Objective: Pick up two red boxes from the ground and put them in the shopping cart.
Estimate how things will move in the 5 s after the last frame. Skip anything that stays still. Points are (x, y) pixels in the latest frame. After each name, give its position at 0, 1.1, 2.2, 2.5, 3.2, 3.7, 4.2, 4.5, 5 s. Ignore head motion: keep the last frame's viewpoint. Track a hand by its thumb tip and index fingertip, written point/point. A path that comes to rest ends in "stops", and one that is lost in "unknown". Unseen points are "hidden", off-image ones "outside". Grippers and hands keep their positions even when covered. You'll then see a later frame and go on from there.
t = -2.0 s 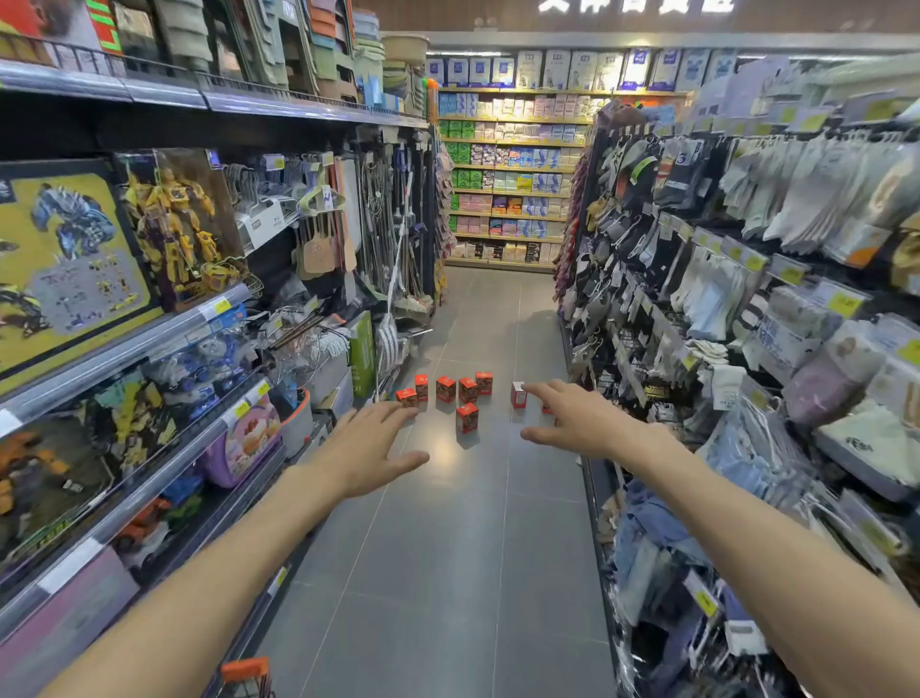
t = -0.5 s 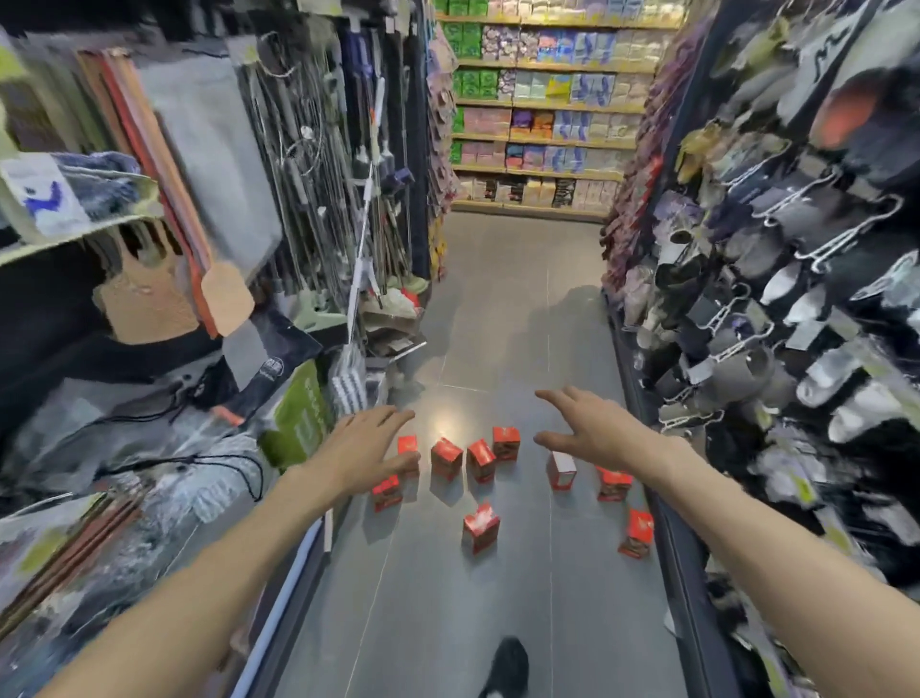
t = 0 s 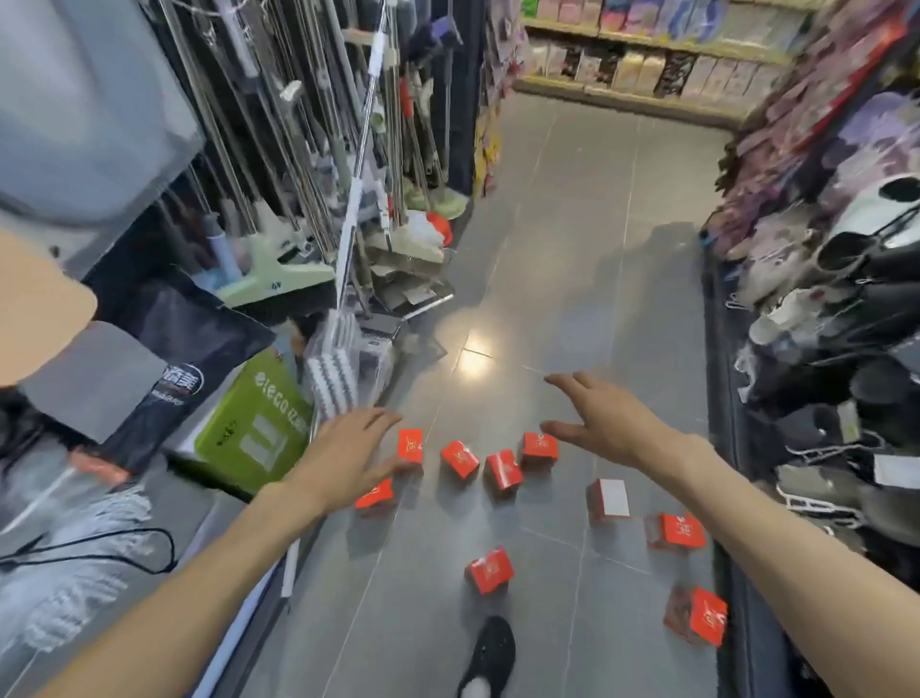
red box: (375, 495) (382, 490) (375, 448) (378, 359) (37, 345) hidden hidden hidden hidden
red box: (459, 462) (459, 462) (458, 419) (463, 342) (321, 248) hidden hidden hidden hidden
left hand: (406, 457)/(400, 412) (373, 510)/(375, 476) (380, 466)/(373, 428) (386, 375)/(370, 333) (82, 343)/outside unknown
right hand: (544, 421)/(550, 372) (446, 474)/(453, 450) (455, 432)/(463, 394) (465, 352)/(474, 300) (316, 235)/(282, 109) unknown

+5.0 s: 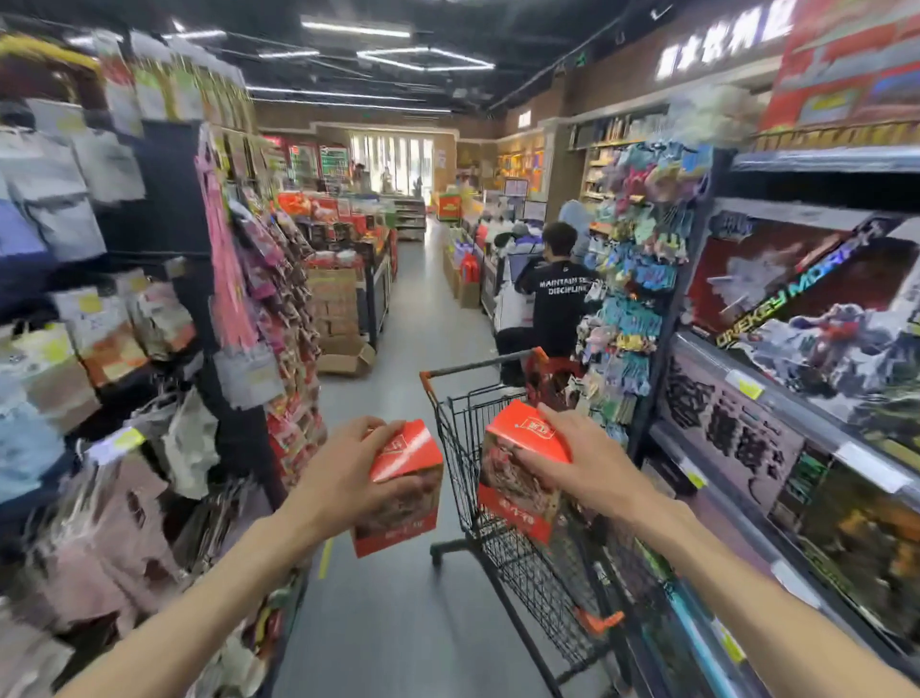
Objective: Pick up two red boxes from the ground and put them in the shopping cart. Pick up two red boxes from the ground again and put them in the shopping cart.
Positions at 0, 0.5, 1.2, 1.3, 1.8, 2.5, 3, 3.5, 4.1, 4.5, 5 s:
red box: (398, 485) (444, 371) (566, 389) (571, 401) (569, 467) (562, 476) (562, 472) (562, 471) (560, 415) hidden hidden
red box: (523, 468) (522, 374) (618, 425) (616, 437) (594, 492) (580, 503) (574, 499) (574, 498) hidden hidden hidden
left hand: (425, 478)/(403, 420) (458, 364)/(457, 340) (569, 406)/(582, 393) (572, 420)/(585, 406) (563, 484)/(574, 473) (550, 490)/(572, 477) (550, 488)/(571, 474) (550, 485)/(570, 472) (598, 451)/(623, 446) (674, 467)/(730, 491) outside
right hand: (522, 450)/(538, 402) (517, 355)/(541, 341) (609, 416)/(638, 413) (608, 427)/(635, 427) (584, 487)/(608, 489) (573, 510)/(592, 494) (572, 509)/(584, 493) (575, 511)/(583, 492) (618, 477)/(644, 475) (696, 513)/(758, 527) unknown

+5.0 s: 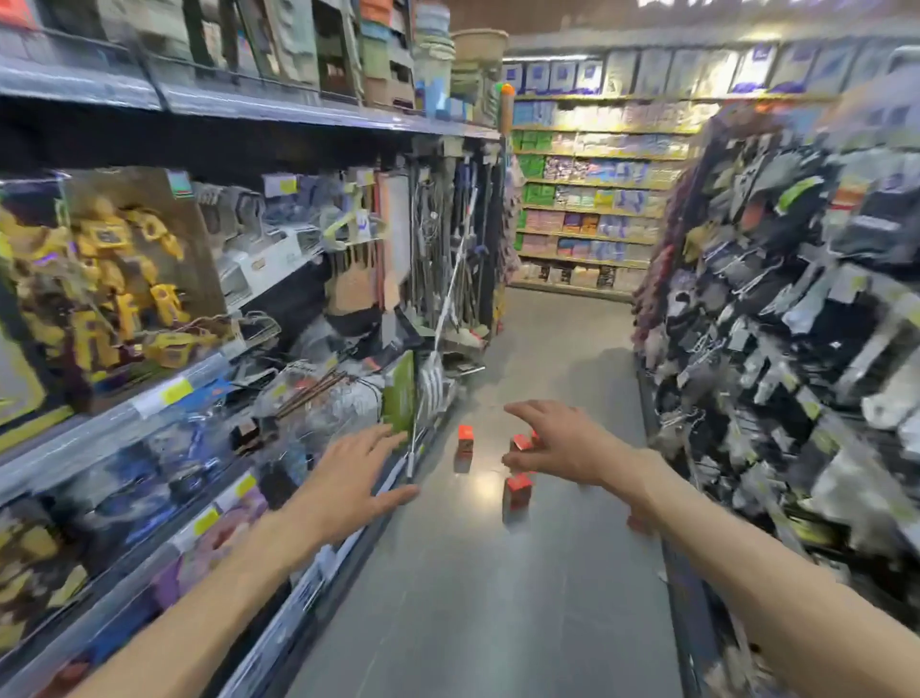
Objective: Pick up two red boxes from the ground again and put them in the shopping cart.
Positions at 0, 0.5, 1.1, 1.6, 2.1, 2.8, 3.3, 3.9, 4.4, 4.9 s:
red box: (464, 440) (464, 440) (464, 440) (464, 440) (464, 440) (464, 439) (482, 438) (476, 406) (474, 334) (440, 339)
red box: (520, 445) (520, 445) (520, 445) (520, 445) (520, 445) (520, 445) (519, 444) (517, 402) (508, 324) (463, 305)
left hand: (419, 485)/(404, 430) (504, 358)/(497, 329) (508, 313)/(507, 296) (495, 311)/(487, 310) (484, 356)/(476, 350) (476, 437)/(459, 429) (486, 434)/(478, 423) (480, 400)/(472, 391) (484, 326)/(467, 320) (460, 330)/(432, 318)
right hand: (503, 457)/(507, 404) (594, 360)/(606, 328) (567, 305)/(579, 289) (536, 306)/(541, 299) (522, 345)/(527, 340) (519, 430)/(524, 425) (514, 439)/(526, 430) (516, 397)/(520, 387) (511, 321)/(505, 309) (476, 301)/(453, 285)

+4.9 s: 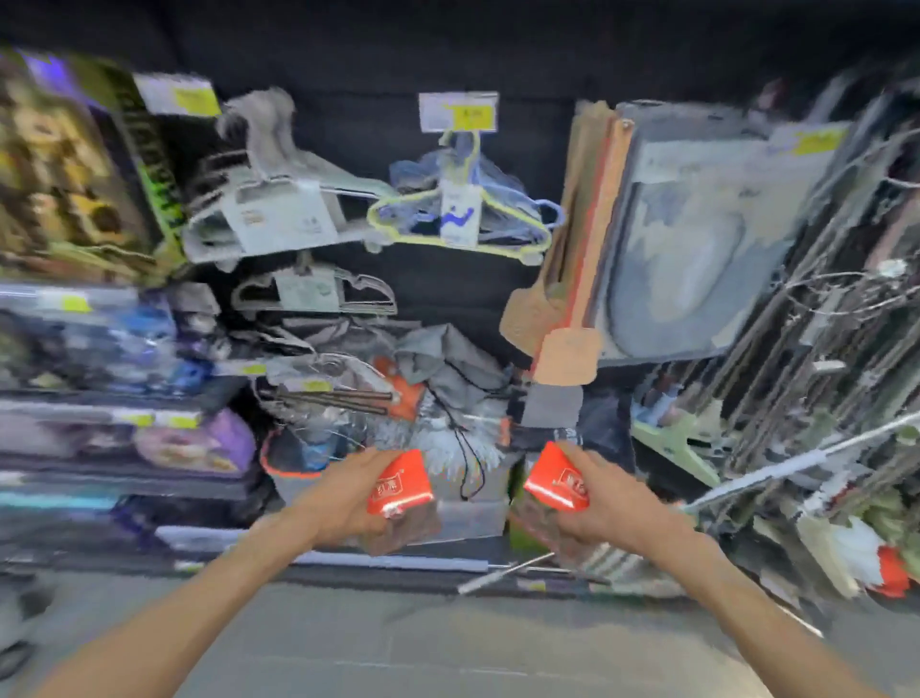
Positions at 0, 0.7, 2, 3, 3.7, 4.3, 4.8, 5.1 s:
red box: (401, 498) outside outside outside outside outside outside outside
red box: (552, 494) outside outside outside outside outside outside outside
left hand: (392, 527)/(402, 453) outside outside outside outside outside outside outside
right hand: (549, 518)/(557, 437) outside outside outside outside outside outside outside

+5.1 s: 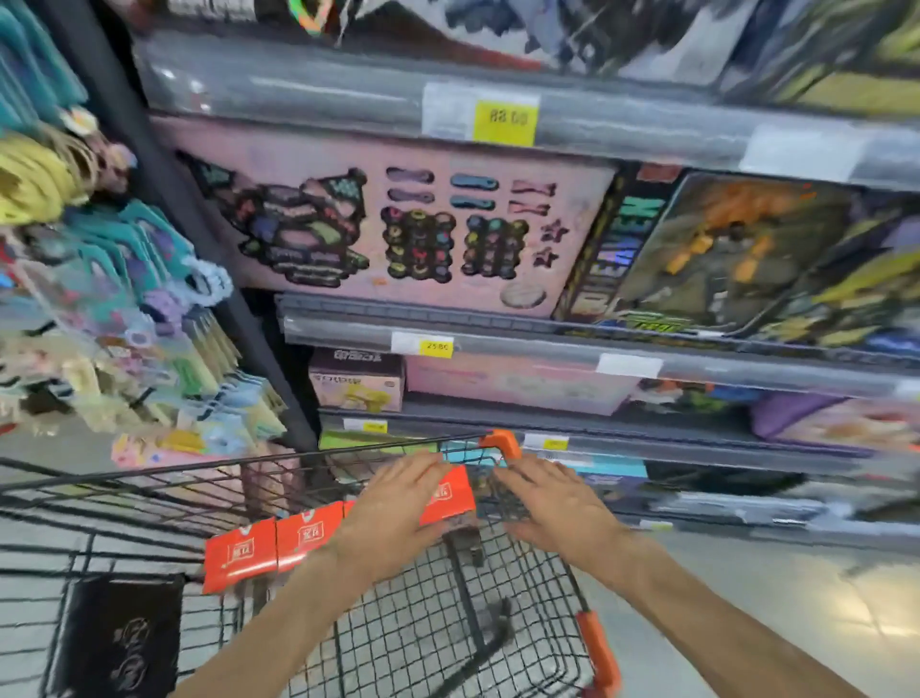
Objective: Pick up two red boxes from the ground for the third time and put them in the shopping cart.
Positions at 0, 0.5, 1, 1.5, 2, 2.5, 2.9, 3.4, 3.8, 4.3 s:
left hand: (456, 519)/(453, 454) outside unknown
right hand: (503, 521)/(495, 460) outside unknown

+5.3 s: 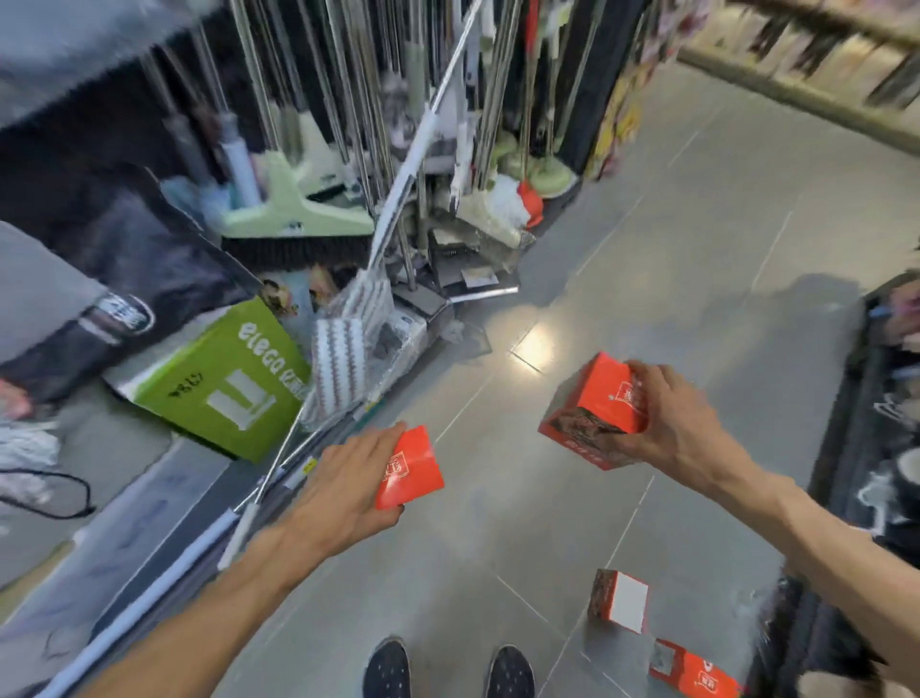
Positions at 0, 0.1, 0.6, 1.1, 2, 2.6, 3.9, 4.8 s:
red box: (408, 468) (389, 453) outside hidden hidden hidden hidden hidden
red box: (595, 410) (597, 390) (340, 301) hidden hidden hidden hidden hidden
left hand: (400, 512)/(403, 431) (380, 506)/(381, 404) outside unknown
right hand: (596, 441)/(623, 370) (606, 425)/(633, 335) (243, 494)/(243, 63) unknown

